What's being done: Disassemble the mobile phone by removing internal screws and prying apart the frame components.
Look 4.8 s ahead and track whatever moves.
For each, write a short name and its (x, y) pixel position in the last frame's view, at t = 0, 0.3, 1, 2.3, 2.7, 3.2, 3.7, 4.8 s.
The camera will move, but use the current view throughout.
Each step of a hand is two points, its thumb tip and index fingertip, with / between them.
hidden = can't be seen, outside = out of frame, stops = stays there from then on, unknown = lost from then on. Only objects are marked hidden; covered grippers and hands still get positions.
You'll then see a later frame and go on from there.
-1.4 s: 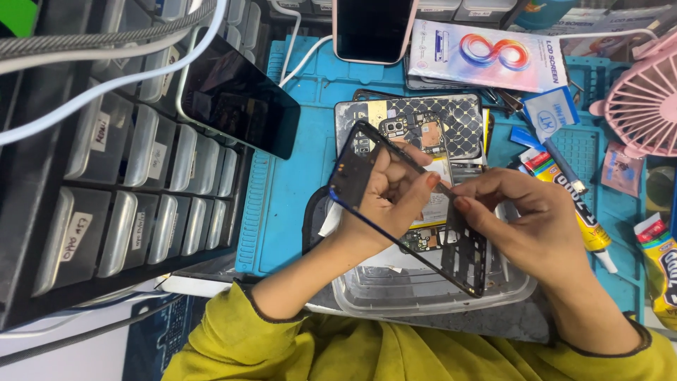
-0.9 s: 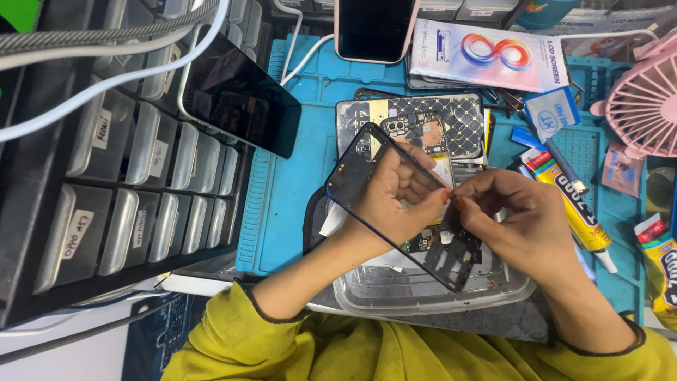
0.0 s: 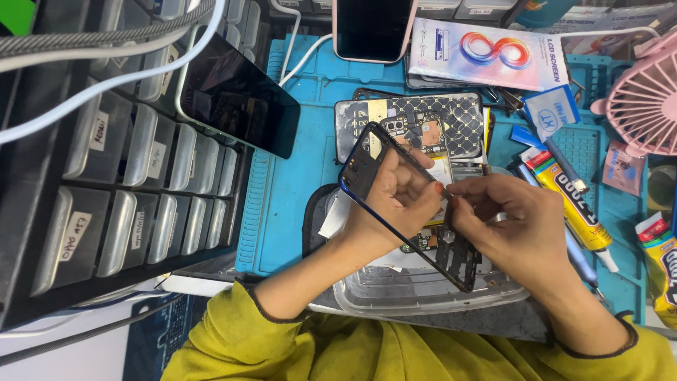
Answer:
black and blue phone frame: (410, 206) (410, 206) (433, 204) (389, 193) (392, 170) (350, 145) (399, 184) (408, 204)
silver craft knife: hidden hidden hidden hidden (504, 221) (504, 221) (642, 233) (547, 266)
left hand: (439, 187)/(430, 169) (437, 187)/(429, 169) (435, 184)/(428, 171) (431, 187)/(423, 162) (418, 158)/(428, 157) (382, 125)/(399, 121) (421, 157)/(426, 154) (432, 175)/(438, 169)
right hand: (458, 202)/(453, 196) (451, 199)/(453, 195) (449, 214)/(435, 210) (450, 215)/(445, 199) (668, 156)/(656, 133) (516, 256)/(532, 225) (629, 222)/(627, 163) (473, 226)/(498, 227)

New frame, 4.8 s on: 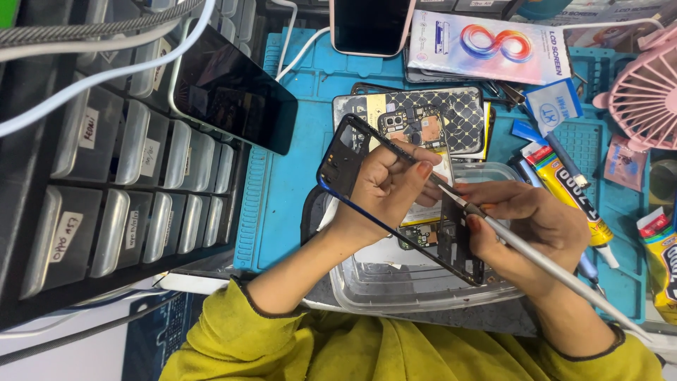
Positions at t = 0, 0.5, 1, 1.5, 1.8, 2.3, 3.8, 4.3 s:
black and blue phone frame: (403, 199) (396, 197) (384, 193) (380, 191) (381, 191) (384, 190) (386, 183) (383, 187)
silver craft knife: (543, 261) (531, 267) (512, 269) (503, 276) (497, 274) (492, 282) (532, 269) (564, 233)
left hand: (427, 169)/(434, 163) (427, 165)/(433, 160) (424, 163)/(430, 160) (422, 161)/(430, 157) (422, 161)/(428, 157) (420, 159)/(427, 155) (421, 158)/(431, 157) (429, 172)/(443, 174)
right hand: (469, 221)/(494, 222) (459, 217)/(491, 225) (453, 221)/(485, 232) (449, 221)/(468, 225) (451, 224)/(464, 225) (454, 224)/(460, 227) (464, 222)/(485, 224) (496, 222)/(510, 211)

